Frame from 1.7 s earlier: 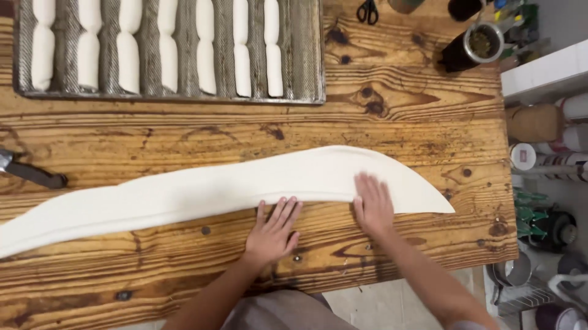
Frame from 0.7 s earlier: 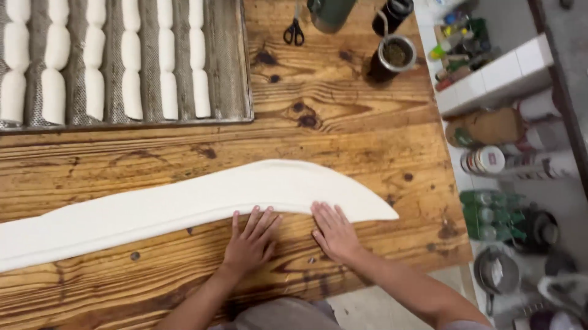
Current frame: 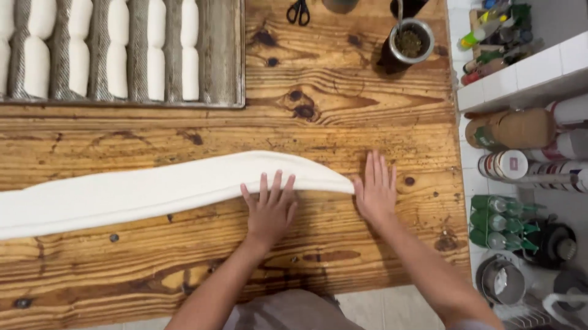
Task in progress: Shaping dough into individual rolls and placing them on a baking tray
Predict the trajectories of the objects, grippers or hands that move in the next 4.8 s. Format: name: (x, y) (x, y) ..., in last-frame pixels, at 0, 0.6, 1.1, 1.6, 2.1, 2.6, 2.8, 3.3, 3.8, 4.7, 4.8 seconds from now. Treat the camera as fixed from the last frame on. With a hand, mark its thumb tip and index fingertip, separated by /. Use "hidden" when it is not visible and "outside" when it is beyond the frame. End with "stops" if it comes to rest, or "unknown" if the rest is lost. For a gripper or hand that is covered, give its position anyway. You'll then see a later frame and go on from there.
black-handled kitchen knife: outside outside outside outside outside outside outside outside outside (301, 177) (361, 177)
long flat dough sheet: (138, 194) (153, 180) (148, 189) (180, 183) (158, 185) (146, 182) stops
left hand: (295, 202)/(294, 176) (300, 228)/(301, 199) (243, 216)/(246, 190) outside outside outside outside outside outside (192, 222)/(185, 199) (250, 220)/(248, 196)
right hand: (357, 180)/(369, 155) (326, 218)/(331, 194) (322, 186)/(316, 168) (226, 240)/(217, 218) (50, 220)/(32, 192) outside outside outside (7, 223)/outside (332, 178)/(300, 179) (391, 182)/(354, 179)

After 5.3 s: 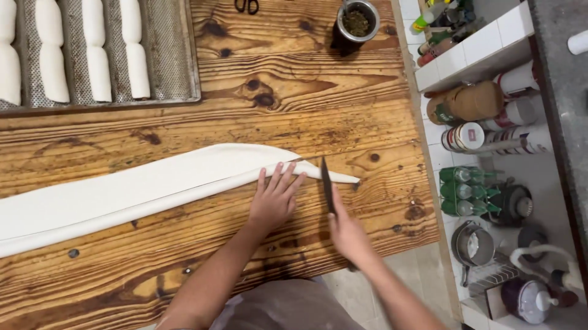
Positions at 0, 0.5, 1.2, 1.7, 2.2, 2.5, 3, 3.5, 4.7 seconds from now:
black-handled kitchen knife: (330, 204) (316, 196) (259, 171) (245, 186) (131, 255) (124, 270) (69, 233) (80, 232) outside
left hand: (293, 197)/(305, 173) (296, 196)/(302, 173) (198, 213)/(159, 204) (179, 210)/(137, 201) (61, 271)/(50, 258) (30, 280)/(24, 268) outside outside outside
right hand: (325, 218)/(327, 184) (321, 215)/(316, 181) (270, 180)/(258, 170) (255, 204)/(245, 188) (110, 283)/(113, 236) (97, 302)/(100, 249) (75, 261)/(44, 244) (69, 251)/(46, 240) outside

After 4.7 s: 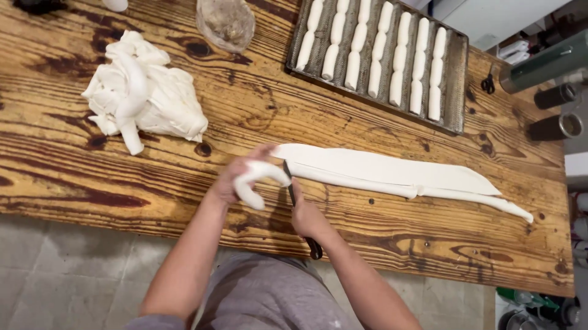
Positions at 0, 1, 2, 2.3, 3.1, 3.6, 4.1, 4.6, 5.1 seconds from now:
black-handled kitchen knife: (294, 200) (320, 226) (440, 223) stops
rolled dough rope: (351, 182) (351, 182) (351, 181) (349, 180) (329, 193) (325, 186) (321, 186) (321, 212) (321, 213)
small tapered dough offcut: (253, 176) (195, 194) (195, 151) stops
left hand: (250, 169)/(276, 155) (212, 188)/(201, 167) (340, 199)/(333, 171) (315, 181)/(316, 168) (337, 193)/(324, 163) (306, 168)/(296, 145) (286, 159)/(277, 135) (269, 202)/(265, 175) (285, 223)/(281, 197)
right hand: (296, 207)/(295, 184) (349, 249)/(328, 219) (391, 207)/(399, 186) (395, 192)/(391, 185) (346, 186)/(352, 166) (369, 179)/(383, 160) (380, 179)/(396, 161) (386, 210)/(393, 189) (373, 231)/(377, 210)

